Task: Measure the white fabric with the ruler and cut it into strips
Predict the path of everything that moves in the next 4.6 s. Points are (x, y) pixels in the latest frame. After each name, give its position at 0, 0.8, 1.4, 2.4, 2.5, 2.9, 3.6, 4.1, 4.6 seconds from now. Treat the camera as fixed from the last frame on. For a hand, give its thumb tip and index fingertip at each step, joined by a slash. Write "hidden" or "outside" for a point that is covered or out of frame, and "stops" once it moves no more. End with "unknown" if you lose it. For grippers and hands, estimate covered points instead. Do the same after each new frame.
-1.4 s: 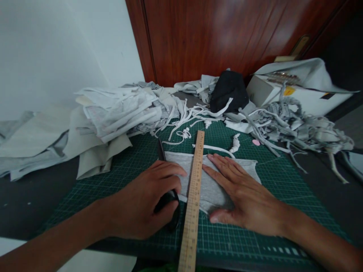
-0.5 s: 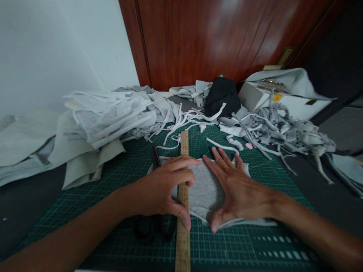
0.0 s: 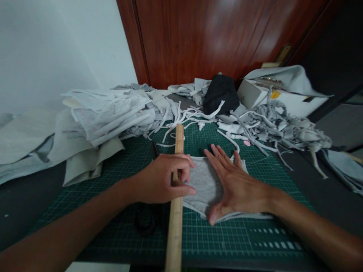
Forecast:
wooden ruler: (177, 193) (177, 198) (181, 194) (183, 204) (182, 202) (181, 201) (181, 206) (193, 202) (191, 201)
left hand: (194, 192)/(181, 187) (184, 201)/(191, 181) (186, 199)/(194, 177) (193, 198)/(197, 172) (190, 195)/(196, 172) (188, 193)/(194, 171) (184, 234)/(195, 167) (198, 230)/(205, 165) (193, 231)/(198, 173)
right hand: (209, 226)/(203, 151) (201, 198)/(197, 167) (199, 206)/(195, 161) (198, 204)/(196, 158) (196, 203)/(194, 157) (202, 201)/(195, 173) (199, 200)/(193, 166) (200, 222)/(191, 165) (201, 222)/(195, 158)

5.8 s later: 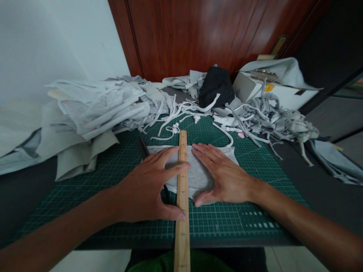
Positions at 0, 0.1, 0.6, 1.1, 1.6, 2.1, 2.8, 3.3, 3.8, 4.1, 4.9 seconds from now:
pink tailor's chalk: (241, 135) (241, 135) (241, 135) (241, 135) (241, 135) (241, 135) (213, 139) (190, 142) (199, 140) (195, 142) (191, 146)
left hand: (181, 220)/(188, 167) (184, 220)/(189, 167) (189, 223)/(188, 156) (187, 223)/(188, 156) (190, 222)/(190, 156) (188, 219)/(191, 156) (190, 223)/(190, 157) (190, 223)/(192, 160) (191, 225)/(192, 163) (189, 218)/(189, 158) (190, 218)/(189, 157)

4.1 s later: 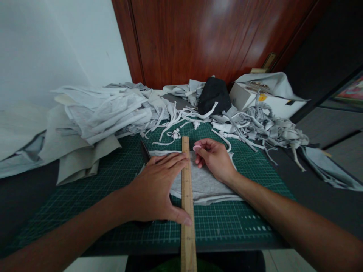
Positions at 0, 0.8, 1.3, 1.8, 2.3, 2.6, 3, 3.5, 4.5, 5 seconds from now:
wooden ruler: (187, 199) (188, 200) (188, 202) (188, 204) (188, 207) (188, 207) (188, 207) stops
pink tailor's chalk: (197, 147) (192, 150) (191, 153) hidden hidden hidden hidden (220, 130) hidden hidden
left hand: (192, 222)/(191, 163) (192, 222)/(190, 161) (196, 228)/(191, 162) (194, 222)/(191, 161) (194, 221)/(192, 162) (194, 222)/(191, 162) (192, 221)/(192, 162) (194, 226)/(191, 161) (191, 221)/(191, 161) (190, 223)/(192, 161)
right hand: (193, 147)/(196, 146) (192, 151)/(192, 149) (194, 154)/(193, 152) (193, 170)/(194, 171) (195, 207)/(196, 210) (198, 214)/(197, 219) (211, 143)/(213, 144) (217, 131)/(218, 130) (178, 204)/(201, 204) (218, 187)/(215, 167)

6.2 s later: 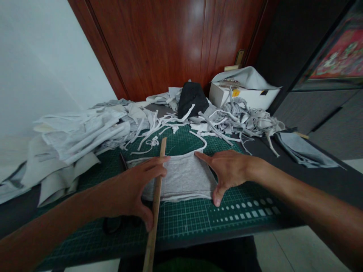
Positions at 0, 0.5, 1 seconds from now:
wooden ruler: (157, 198) (179, 199) (180, 197)
curved white fabric strip: (201, 139) (201, 139) (210, 137)
left hand: (153, 230)/(166, 177) (185, 228)/(197, 178) (188, 227)/(197, 177)
right hand: (215, 208)/(195, 153) (216, 207)/(195, 152) (221, 143)/(220, 145)

